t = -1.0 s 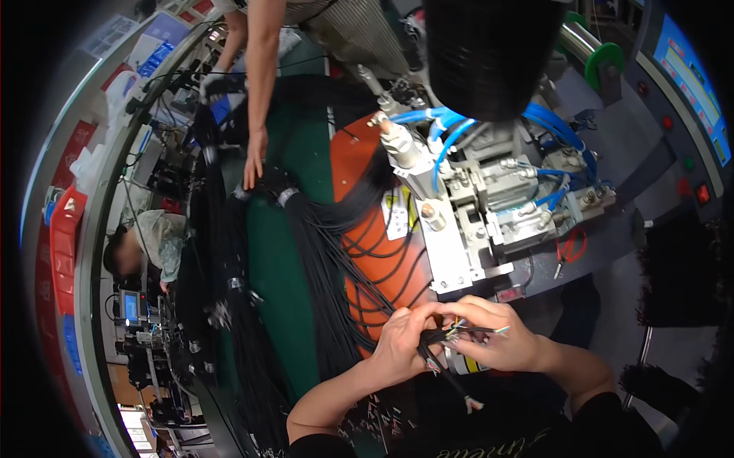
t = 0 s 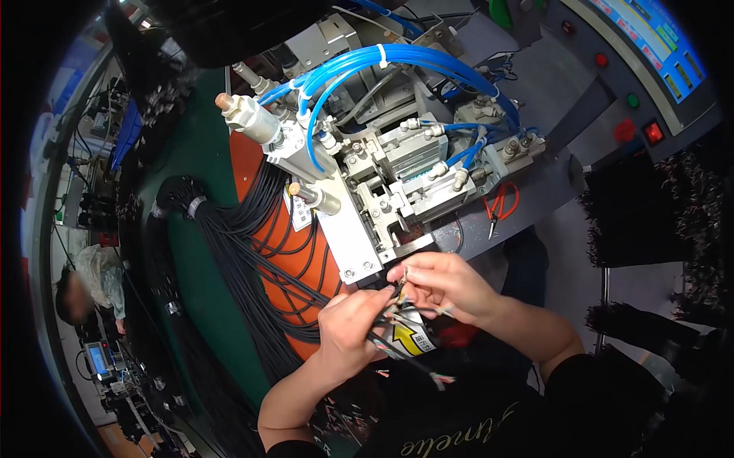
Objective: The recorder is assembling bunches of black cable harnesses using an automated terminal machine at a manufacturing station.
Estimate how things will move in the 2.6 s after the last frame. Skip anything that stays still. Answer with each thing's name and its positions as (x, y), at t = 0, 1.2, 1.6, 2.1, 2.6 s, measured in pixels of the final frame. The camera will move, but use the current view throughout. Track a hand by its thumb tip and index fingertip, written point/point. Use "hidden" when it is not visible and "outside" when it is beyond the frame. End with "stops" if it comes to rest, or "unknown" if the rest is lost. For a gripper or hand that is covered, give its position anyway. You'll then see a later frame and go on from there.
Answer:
bunch of black cables with colored wire ends: (393, 315) (378, 307) (375, 305) (395, 327) (396, 319)
left hand: (387, 317)/(392, 290) (384, 311)/(386, 303) (385, 311)/(387, 313) (394, 320)/(391, 308) (384, 323)/(388, 283)
right hand: (408, 285)/(392, 277) (404, 292)/(389, 286) (406, 292)/(396, 289) (404, 291)/(406, 285) (408, 288)/(413, 280)

